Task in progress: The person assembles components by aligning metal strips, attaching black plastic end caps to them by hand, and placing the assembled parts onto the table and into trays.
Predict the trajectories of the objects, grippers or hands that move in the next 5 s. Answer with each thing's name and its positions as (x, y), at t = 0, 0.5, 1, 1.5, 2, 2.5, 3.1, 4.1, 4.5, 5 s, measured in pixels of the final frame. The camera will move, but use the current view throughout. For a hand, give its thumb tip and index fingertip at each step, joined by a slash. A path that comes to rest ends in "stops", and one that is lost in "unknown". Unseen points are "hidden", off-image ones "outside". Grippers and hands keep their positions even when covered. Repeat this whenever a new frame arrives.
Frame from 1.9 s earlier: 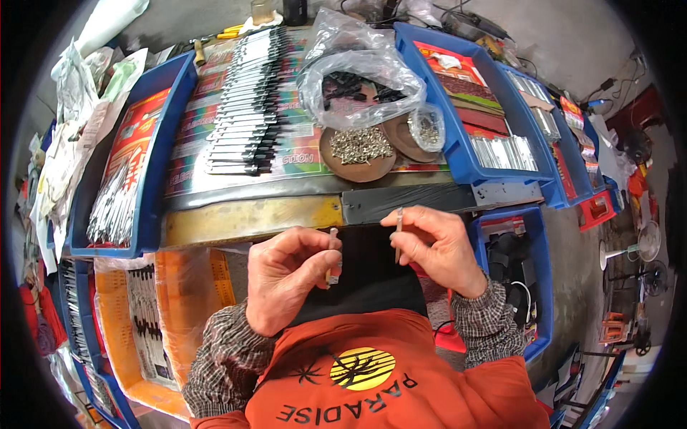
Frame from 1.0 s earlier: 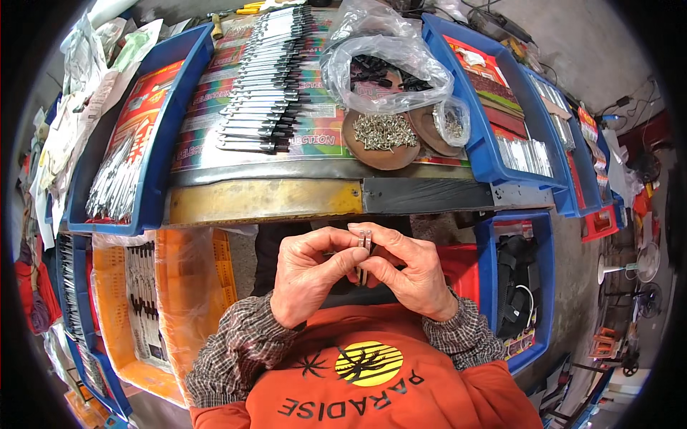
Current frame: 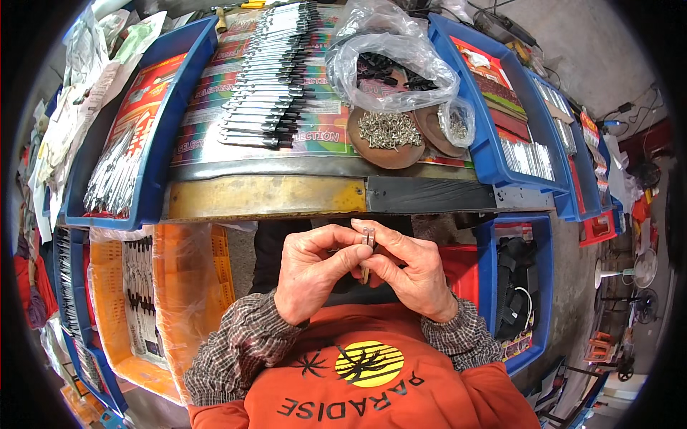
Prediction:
silver metal strip: (364, 260) (360, 269) (353, 243) (342, 235) (325, 229) (322, 239) (346, 261) (349, 279) (347, 283) hidden
silver metal strip: (368, 260) (364, 272) (355, 247) (344, 238) (327, 233) (324, 241) (348, 265) (350, 281) (348, 285) hidden
black plastic end cap: hidden hidden hidden hidden hidden (395, 79) (387, 240) (371, 272) (366, 275) (366, 283)
left hand: (363, 248)/(369, 244) (365, 262)/(371, 261) (369, 249)/(366, 232) (350, 241)/(348, 230) (329, 234)/(327, 224) (326, 242)/(325, 232) (352, 265)/(351, 253) (354, 282)/(360, 272) (348, 287)/(351, 276) (349, 294)/(351, 283)
right hand: (366, 259)/(359, 218) (379, 249)/(370, 220) (377, 236)/(374, 228) (402, 154)/(397, 154) (394, 76)/(392, 73) (399, 83)/(397, 73) (402, 237)/(395, 228) (385, 263)/(375, 260) (370, 283)/(368, 263) (365, 292)/(365, 272)

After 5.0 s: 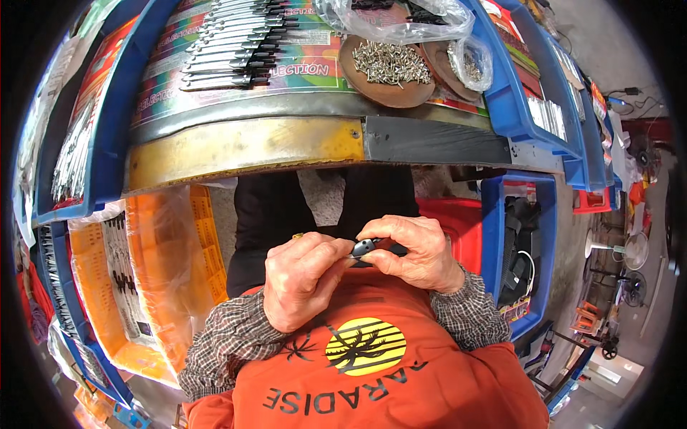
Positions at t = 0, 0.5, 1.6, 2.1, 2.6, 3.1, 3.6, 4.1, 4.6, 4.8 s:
black plastic end cap: (364, 248) (361, 254) (359, 255) (360, 249) (361, 234) (335, 207) (334, 205) (343, 218) (351, 223) (350, 224)
small silver rivet: hidden hidden hidden hidden hidden hidden hidden (372, 172) (358, 213) (352, 217)
left hand: (344, 261)/(347, 248) (343, 263)/(345, 250) (345, 264)/(347, 251) (346, 257)/(348, 247) (340, 244)/(347, 232) (320, 215)/(322, 204) (319, 214)/(320, 203) (326, 229)/(324, 216) (332, 237)/(336, 223) (336, 239)/(337, 223)
right hand: (363, 259)/(363, 234) (363, 261)/(358, 241) (358, 264)/(356, 246) (363, 256)/(359, 239) (372, 234)/(371, 208) (399, 113)/(411, 81) (395, 115)/(404, 97) (381, 175)/(383, 167) (365, 216)/(369, 205) (359, 218)/(365, 209)

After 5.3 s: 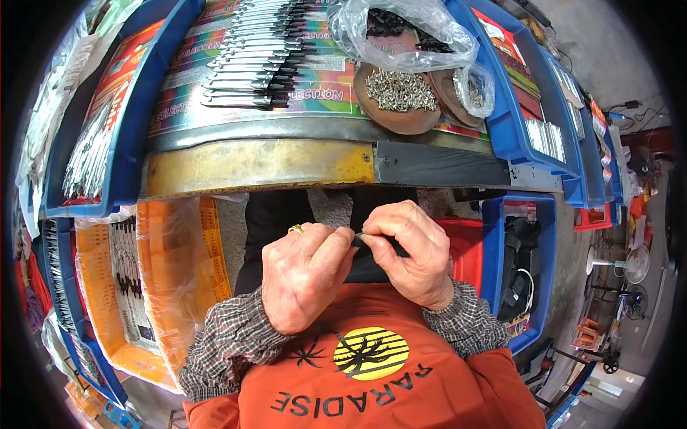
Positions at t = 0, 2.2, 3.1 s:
black plastic end cap: (357, 241) (364, 245) (372, 221)
left hand: (344, 253)/(348, 236) (342, 254)/(352, 238) (353, 229)/(364, 211)
right hand: (367, 236)/(373, 227) (362, 243)/(358, 233) (372, 210)/(372, 206)

